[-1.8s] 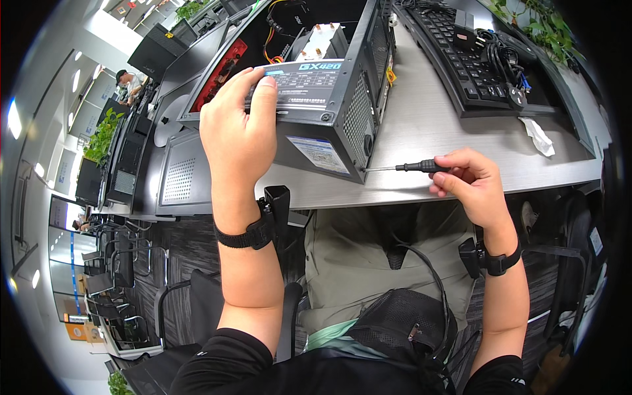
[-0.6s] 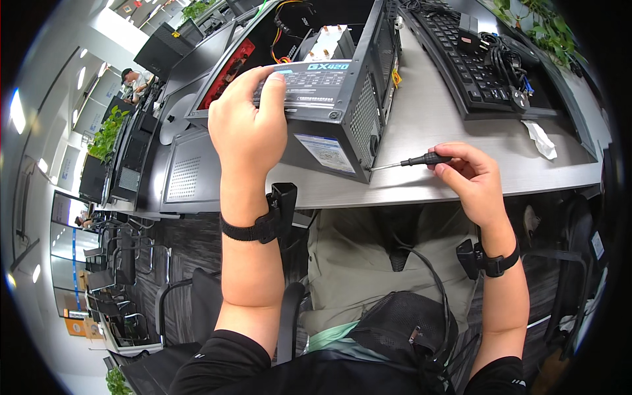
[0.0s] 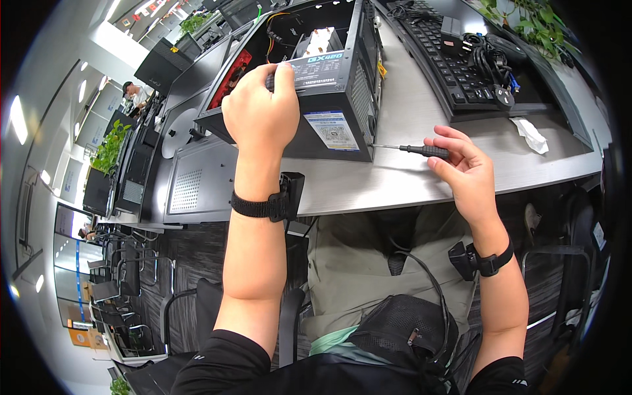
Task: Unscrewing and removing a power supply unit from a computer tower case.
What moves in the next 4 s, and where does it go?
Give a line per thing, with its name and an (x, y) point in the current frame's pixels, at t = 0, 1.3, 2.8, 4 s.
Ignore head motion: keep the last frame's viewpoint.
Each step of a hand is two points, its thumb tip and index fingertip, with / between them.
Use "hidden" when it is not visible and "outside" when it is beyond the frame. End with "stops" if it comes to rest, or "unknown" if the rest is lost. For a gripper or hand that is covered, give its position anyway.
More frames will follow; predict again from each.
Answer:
black-handled screwdriver: (415, 149) (438, 133) (423, 140) (421, 145)
left hand: (284, 68)/(277, 74) (395, 181)/(390, 180) (292, 64)/(294, 32) (279, 94)/(273, 77)
right hand: (433, 160)/(431, 141) (448, 144)/(451, 135) (444, 143)/(430, 139) (444, 147)/(432, 145)

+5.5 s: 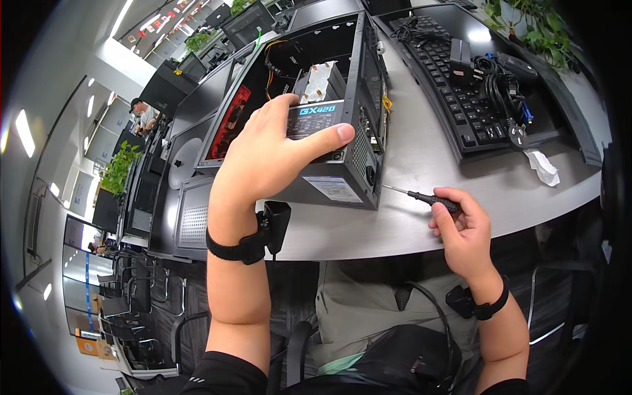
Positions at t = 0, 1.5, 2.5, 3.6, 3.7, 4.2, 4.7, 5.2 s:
open black computer tower case: (301, 114) (304, 115) (303, 113) (312, 150) (313, 152) (317, 166) stops
black-handled screwdriver: (422, 197) (430, 195) (422, 198) (467, 173) (467, 174) (472, 174) (440, 165) (453, 173)
left hand: (345, 133)/(289, 110) (336, 122)/(301, 98) (289, 121)/(274, 112) (343, 218)/(300, 208) (344, 221)/(301, 207) (401, 295)/(384, 304) (371, 261)/(366, 271) (360, 247)/(360, 250)
right hand: (434, 207)/(433, 194) (444, 201)/(442, 189) (435, 203)/(433, 194) (474, 192)/(473, 168) (474, 192)/(473, 168) (466, 190)/(462, 170) (434, 180)/(434, 179) (432, 179)/(441, 196)

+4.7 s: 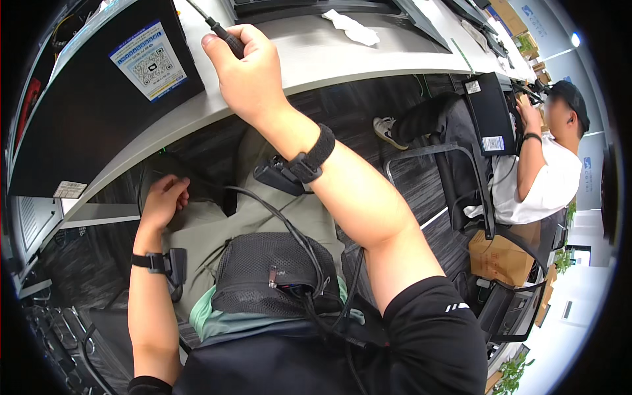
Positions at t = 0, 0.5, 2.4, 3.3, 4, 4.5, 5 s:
black-handled screwdriver: (217, 29) (230, 29) outside hidden hidden outside outside
left hand: (186, 178)/(186, 191) (170, 167)/(173, 172) (221, 170)/(220, 185) (220, 180)/(225, 168) (217, 180)/(222, 169) stops
right hand: (209, 41)/(215, 47) (206, 40)/(221, 58) outside (166, 31)/outside (115, 45)/(126, 7) (140, 38)/outside (156, 36)/outside

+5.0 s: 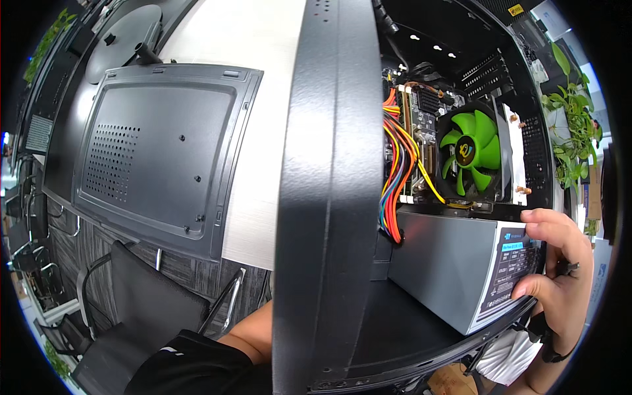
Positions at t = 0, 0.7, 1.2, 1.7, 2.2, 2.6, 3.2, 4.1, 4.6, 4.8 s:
open black computer tower case: (400, 193) (400, 193) (400, 193) (400, 193) (400, 193) (402, 132) (428, 141) (420, 122) (402, 114) (406, 110)
black-handled screwdriver: (569, 269) (553, 275) (546, 274) (567, 289) (507, 253) (481, 241) (473, 248) (471, 246) (463, 256) (461, 253)
left hand: (367, 269)/(368, 253) (364, 262)/(365, 246) (360, 260)/(360, 244) (357, 261)/(356, 244) (364, 258)/(363, 244) (371, 335)/(349, 328) (479, 291)/(497, 194) (468, 294)/(496, 212) (444, 294)/(485, 207) (422, 292)/(471, 188)
right hand: (504, 299)/(535, 230) (489, 300)/(513, 237) (492, 304)/(511, 237) (525, 281)/(545, 246) (493, 233)/(488, 234) (473, 226)/(466, 230) (471, 242)/(460, 224) (461, 245)/(457, 218) (443, 260)/(451, 232) (442, 255)/(448, 234)

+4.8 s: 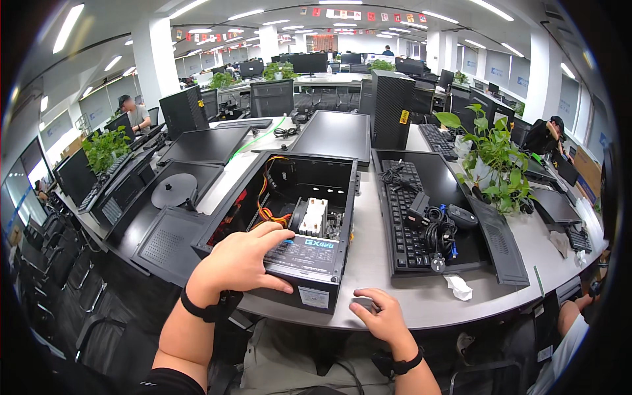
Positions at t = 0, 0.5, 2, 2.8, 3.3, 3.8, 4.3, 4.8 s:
black-handled screwdriver: (373, 306) (370, 305) (361, 310) (380, 304) (373, 310) (365, 311) (358, 308) (358, 322)
small black screw: (199, 277) (199, 277) (199, 277) (199, 277) hidden hidden hidden (327, 320)
left hand: (289, 292)/(290, 235) (259, 277)/(274, 221) (270, 292)/(272, 218) (182, 282)/(178, 277) (195, 280)/(190, 279) (186, 273)/(179, 274) (279, 319)/(281, 311) (323, 320)/(327, 314)
right hand: (351, 307)/(357, 295) (355, 303)/(358, 297) (350, 305)/(355, 300) (366, 300)/(368, 298) (358, 302)/(361, 301) (353, 303)/(357, 303) (346, 307)/(354, 300) (334, 331)/(333, 324)

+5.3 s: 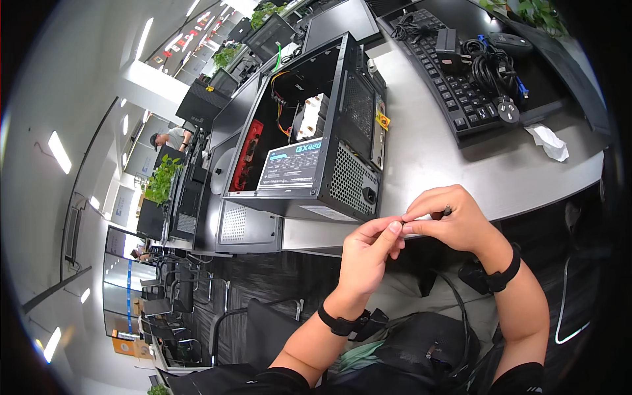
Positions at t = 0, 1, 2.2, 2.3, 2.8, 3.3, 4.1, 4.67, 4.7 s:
open black computer tower case: (311, 138) (315, 138) (319, 164) stops
black-handled screwdriver: (444, 211) (412, 211) (404, 214) (404, 213) (404, 212) (401, 217) (400, 219) (404, 218) (404, 216)
small black screw: (403, 222) hidden (386, 210) stops
left hand: (393, 226)/(401, 220) (286, 151)/(283, 142) (298, 151)/(291, 145) (298, 150)/(290, 145) (294, 146)/(298, 147) (296, 149)/(291, 146) stops
right hand: (407, 229)/(405, 221) (402, 216)/(400, 211) (400, 212)/(393, 206) stops

